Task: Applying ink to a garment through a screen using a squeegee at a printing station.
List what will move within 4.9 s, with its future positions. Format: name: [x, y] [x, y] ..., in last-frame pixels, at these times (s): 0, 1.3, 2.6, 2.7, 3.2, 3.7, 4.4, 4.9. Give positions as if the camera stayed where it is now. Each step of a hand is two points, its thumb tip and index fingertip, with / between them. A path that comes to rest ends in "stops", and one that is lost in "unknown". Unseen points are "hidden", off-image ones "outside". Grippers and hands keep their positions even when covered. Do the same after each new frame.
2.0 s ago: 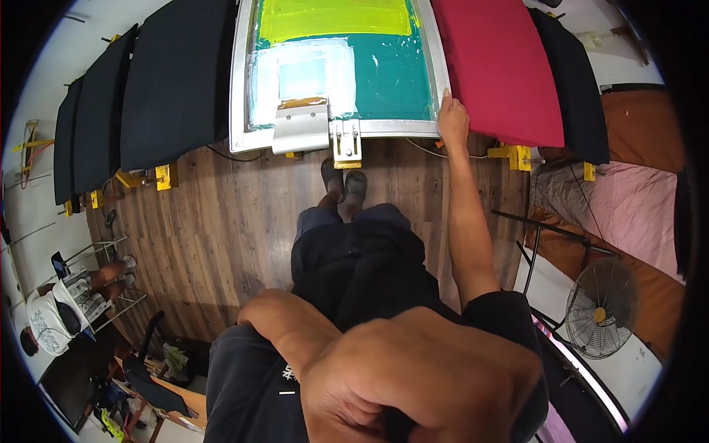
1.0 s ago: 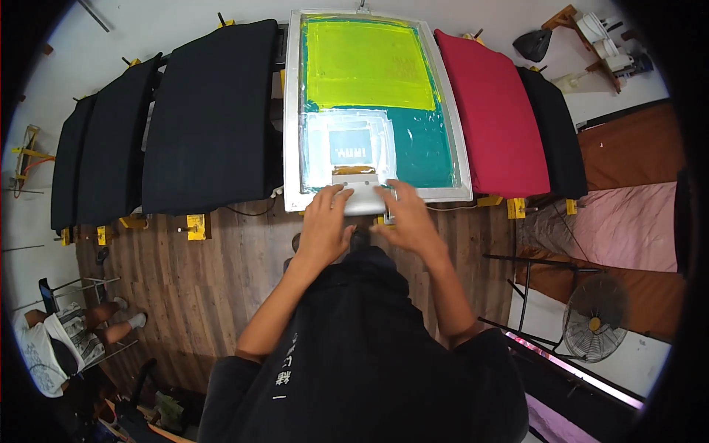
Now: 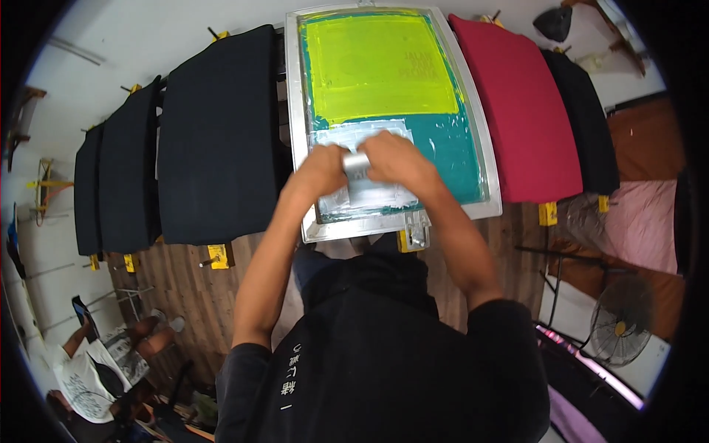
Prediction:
metal-handled squeegee: [354, 165] [381, 135] [374, 209] [370, 188] [371, 210] [358, 193] [372, 198] [364, 183]
left hand: [335, 174]/[345, 165] [364, 144]/[367, 136] [354, 223]/[368, 198] [353, 200]/[363, 184] [348, 233]/[364, 202] [329, 203]/[347, 173] [341, 214]/[361, 183] [340, 198]/[358, 169]
right hand: [373, 169]/[367, 160] [399, 141]/[388, 134] [398, 217]/[381, 194] [394, 195]/[378, 177] [387, 222]/[376, 202] [366, 194]/[356, 172] [381, 204]/[374, 185] [377, 193]/[367, 172]

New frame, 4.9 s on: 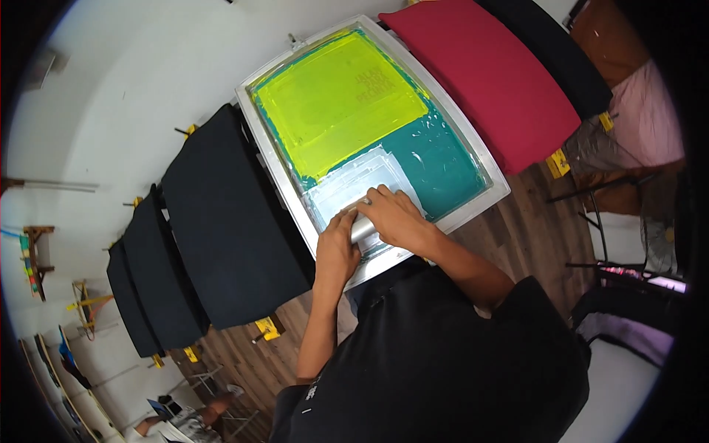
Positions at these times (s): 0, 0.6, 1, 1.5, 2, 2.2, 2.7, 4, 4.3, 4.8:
metal-handled squeegee: [361, 225] [369, 213] [389, 239] [384, 241] [357, 212] [375, 239] [365, 225] [362, 228] [370, 242] [371, 249]
left hand: [348, 245]/[353, 212] [354, 230]/[355, 203] [378, 260]/[375, 241] [371, 262]/[369, 231] [348, 228]/[350, 202] [362, 262]/[364, 231] [351, 244]/[352, 212] [353, 249]/[356, 216] [356, 264]/[363, 229] [356, 270]/[363, 234]
right hand: [380, 225]/[363, 210] [390, 209]/[366, 199] [409, 235]/[384, 226] [405, 239]/[381, 226] [378, 204]/[361, 194] [392, 237]/[374, 223] [380, 224]/[364, 211] [379, 225]/[365, 215] [390, 240]/[371, 226] [390, 247]/[373, 233]

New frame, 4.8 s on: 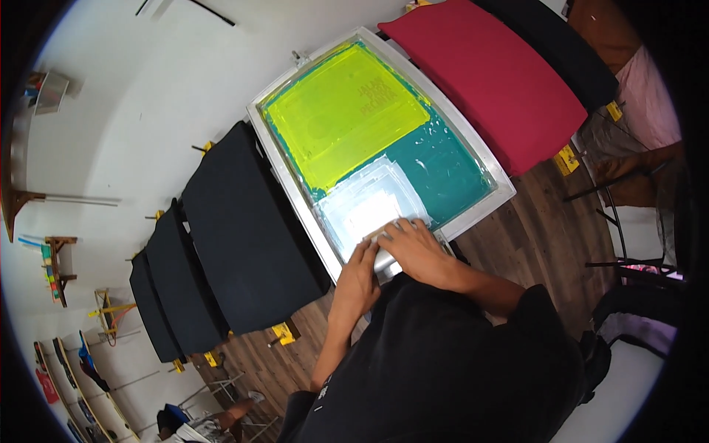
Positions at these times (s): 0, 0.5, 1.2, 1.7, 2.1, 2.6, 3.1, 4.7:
metal-handled squeegee: [383, 255] [388, 258] [362, 221] [375, 238] [379, 240] [351, 203] [378, 248] [349, 218]
left hand: [368, 275]/[375, 241] [375, 278]/[378, 245] [352, 240]/[355, 211] [366, 252]/[365, 227] [367, 259]/[370, 228] [343, 215]/[348, 198] [367, 260]/[372, 234] [354, 231]/[355, 215]
right hand: [401, 252]/[385, 239] [406, 252]/[386, 241] [381, 214]/[364, 206] [389, 226]/[378, 222] [395, 233]/[380, 225] [372, 197]/[363, 194] [392, 235]/[384, 231] [373, 213]/[372, 209]

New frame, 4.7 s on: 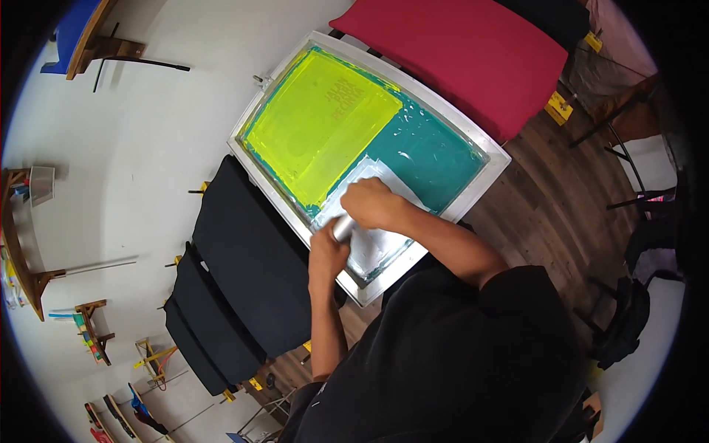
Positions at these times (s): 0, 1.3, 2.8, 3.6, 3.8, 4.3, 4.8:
metal-handled squeegee: [343, 228] [354, 220] [340, 209] [377, 229] [389, 239] [401, 241] [399, 242]
left hand: [351, 240]/[349, 223] [351, 232]/[348, 214] [336, 223]/[334, 208] [365, 245]/[365, 222] [379, 259]/[377, 233] [388, 262]/[383, 240] [390, 265]/[384, 242]
right hand: [367, 218]/[364, 213] [372, 206]/[364, 205] [356, 200]/[351, 196] [391, 217]/[379, 213] [408, 229]/[391, 223] [423, 241]/[398, 217] [456, 235]/[458, 241]

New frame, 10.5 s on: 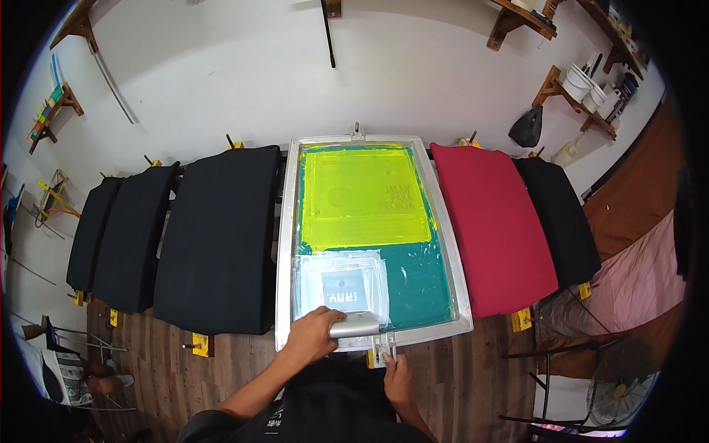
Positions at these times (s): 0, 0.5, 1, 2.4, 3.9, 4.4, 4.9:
metal-handled squeegee: hidden [349, 324] [349, 325] [345, 319] [333, 332] [337, 318] [333, 294]
right hand: [386, 357]/[391, 363] [386, 357]/[390, 364] [386, 357]/[390, 363] [361, 327]/[348, 311] [346, 333]/[337, 316] [349, 325]/[339, 306] [350, 297]/[339, 282]

